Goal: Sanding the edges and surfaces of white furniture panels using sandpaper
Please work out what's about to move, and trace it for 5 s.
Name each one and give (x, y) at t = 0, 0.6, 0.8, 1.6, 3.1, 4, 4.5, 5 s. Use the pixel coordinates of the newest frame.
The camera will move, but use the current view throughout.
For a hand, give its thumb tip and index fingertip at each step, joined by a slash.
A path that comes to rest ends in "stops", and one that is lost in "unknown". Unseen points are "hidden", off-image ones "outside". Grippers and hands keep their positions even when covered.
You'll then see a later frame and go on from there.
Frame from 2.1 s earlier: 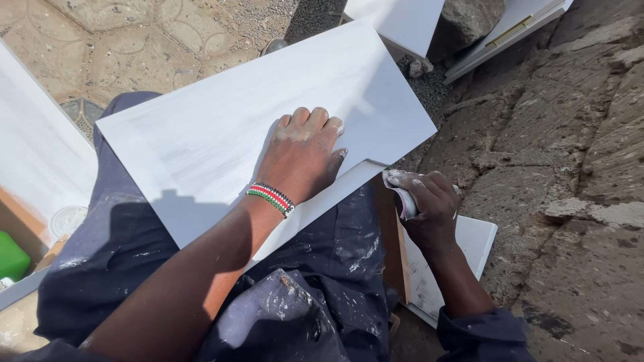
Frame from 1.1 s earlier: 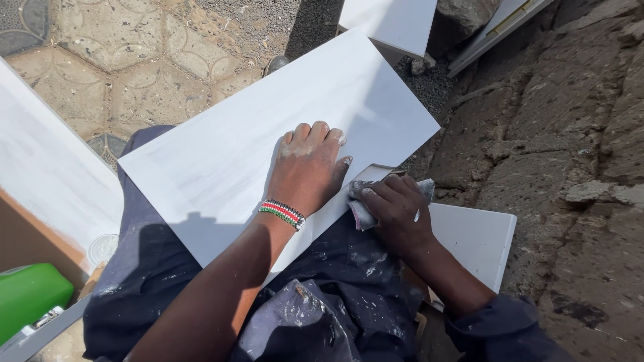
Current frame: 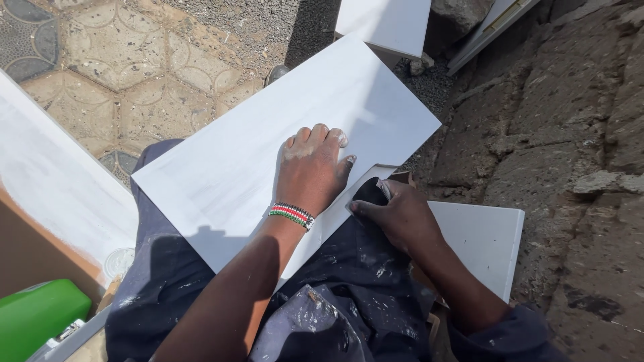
white panel with recessed grip: (285, 166) (287, 165) (290, 165) (252, 141) (141, 59) (236, 97) (229, 110) (246, 104)
folded sandpaper sheet: (376, 193) (378, 181) (419, 167) (454, 181) (321, 169) (341, 228) (300, 228) (299, 208)
left hand: (354, 156)/(339, 148) (352, 155)/(338, 145) (358, 173)/(345, 145) (283, 164)/(310, 141) (188, 82)/(217, 86) (274, 157)/(246, 143) (254, 155)/(239, 155) (273, 154)/(247, 144)
right hand: (355, 204)/(369, 203) (354, 191)/(375, 194) (404, 169)/(421, 175) (416, 172)/(425, 164) (318, 186)/(309, 154) (295, 228)/(331, 236) (279, 218)/(292, 225) (283, 197)/(295, 200)

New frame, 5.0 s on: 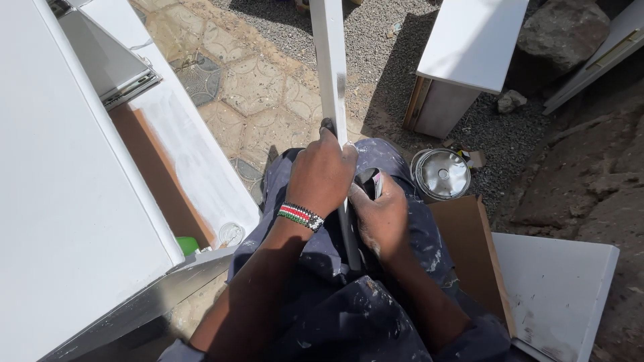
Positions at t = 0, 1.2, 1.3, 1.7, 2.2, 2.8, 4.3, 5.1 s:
white panel with recessed grip: (334, 111) (331, 117) (334, 118) (329, 115) (322, 115) (321, 114) (319, 131) (315, 123)
folded sandpaper sheet: (362, 196) (361, 209) (358, 193) (359, 178) (358, 180) (360, 204) (364, 213) (353, 186)
left hand: (347, 145)/(330, 140) (342, 145)/(325, 142) (344, 143)/(328, 140) (337, 140)/(323, 139) (335, 130)/(317, 135) (332, 133)/(319, 140) (326, 136)/(319, 142) (323, 136)/(316, 141)
right hand: (351, 184)/(360, 190) (348, 198)/(354, 203) (346, 180)/(352, 186) (338, 170)/(348, 172) (337, 182)/(352, 184) (340, 196)/(351, 202) (337, 219)/(353, 222) (336, 185)/(345, 189)

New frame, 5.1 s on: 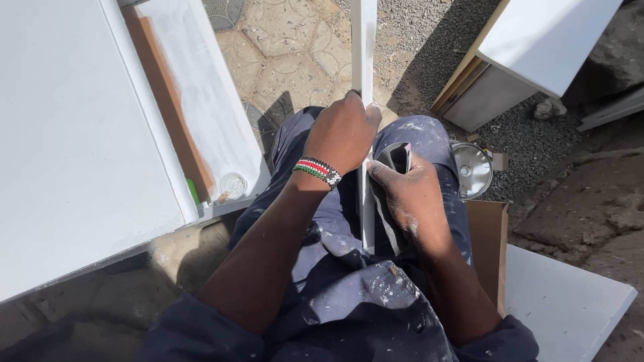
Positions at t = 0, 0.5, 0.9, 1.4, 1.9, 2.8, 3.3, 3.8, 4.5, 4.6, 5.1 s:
white panel with recessed grip: (364, 90) (429, 42) (561, 123) (462, 135) (441, 139) (438, 142) (440, 137) (437, 137) (435, 133) stops
folded sandpaper sheet: (390, 173) (471, 165) (590, 183) (537, 179) (489, 152) (434, 188) (470, 149) (480, 143) (463, 155) (447, 158) (446, 163)
left hand: (371, 108)/(359, 112) (425, 41)/(395, 45) (520, 124)/(485, 96) (454, 93)/(432, 98) (419, 134)/(409, 129) (424, 147)/(421, 134) (414, 149)/(413, 130) (408, 148)/(409, 133) (408, 143)/(407, 128) (407, 140)/(405, 126) (411, 145)/(404, 132)
right hand: (372, 167)/(380, 175) (460, 139)/(454, 131) (592, 174)/(604, 165) (536, 163)/(553, 148) (482, 160)/(501, 119) (420, 178)/(420, 158) (457, 139)/(469, 127) (474, 128)/(486, 123) (446, 139)/(455, 128) (433, 149)/(444, 133) (416, 146)/(421, 140)

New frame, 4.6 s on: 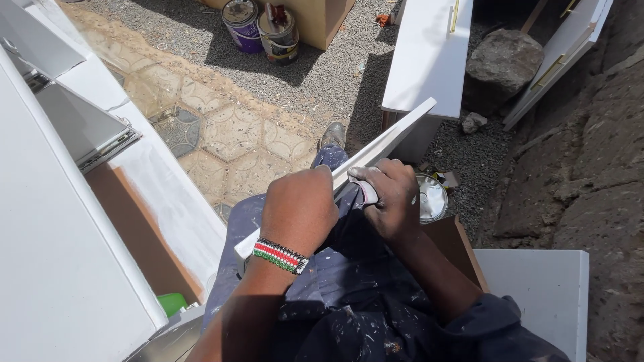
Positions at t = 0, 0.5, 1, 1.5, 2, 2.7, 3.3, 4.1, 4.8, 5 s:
white panel with recessed grip: (340, 181) (342, 179) (316, 190) (328, 193) (329, 186) (322, 191) (325, 194) (326, 191) (326, 190) (342, 193)
folded sandpaper sheet: (366, 194) (359, 200) (337, 166) (323, 163) (376, 141) (350, 144) (314, 165) (318, 160) (371, 133) (434, 162)
left hand: (323, 193)/(320, 183) (326, 195)/(320, 188) (287, 185)/(292, 174) (289, 182)/(295, 154) (297, 179)/(302, 159) (290, 169)/(291, 167) (289, 169)/(291, 166) (291, 171)/(295, 164) (292, 173)/(290, 172) (315, 184)/(302, 202)
right hand: (352, 191)/(356, 177) (330, 195)/(334, 189) (334, 169)/(332, 160) (310, 168)/(311, 154) (379, 139)/(373, 135) (355, 135)/(357, 135) (310, 145)/(320, 150) (320, 146)/(324, 148) (383, 128)/(379, 132) (429, 163)/(446, 159)

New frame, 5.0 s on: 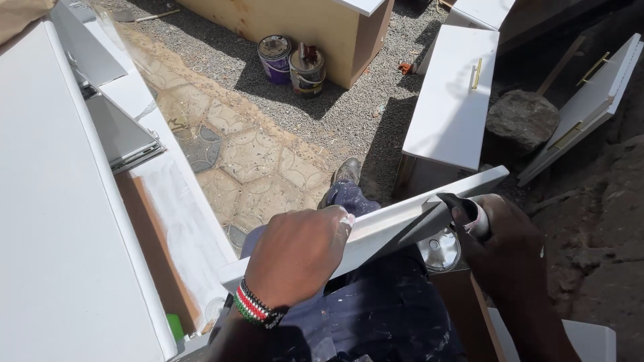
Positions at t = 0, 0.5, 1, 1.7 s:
folded sandpaper sheet: (463, 215) (387, 281) (368, 296) (360, 302)
left hand: (345, 224)/(329, 240) (333, 229)/(349, 215) (338, 220)/(352, 217) (341, 209)/(337, 248)
right hand: (458, 216)/(475, 214) (389, 288)/(375, 253) (357, 282)/(349, 258) (350, 296)/(345, 267)

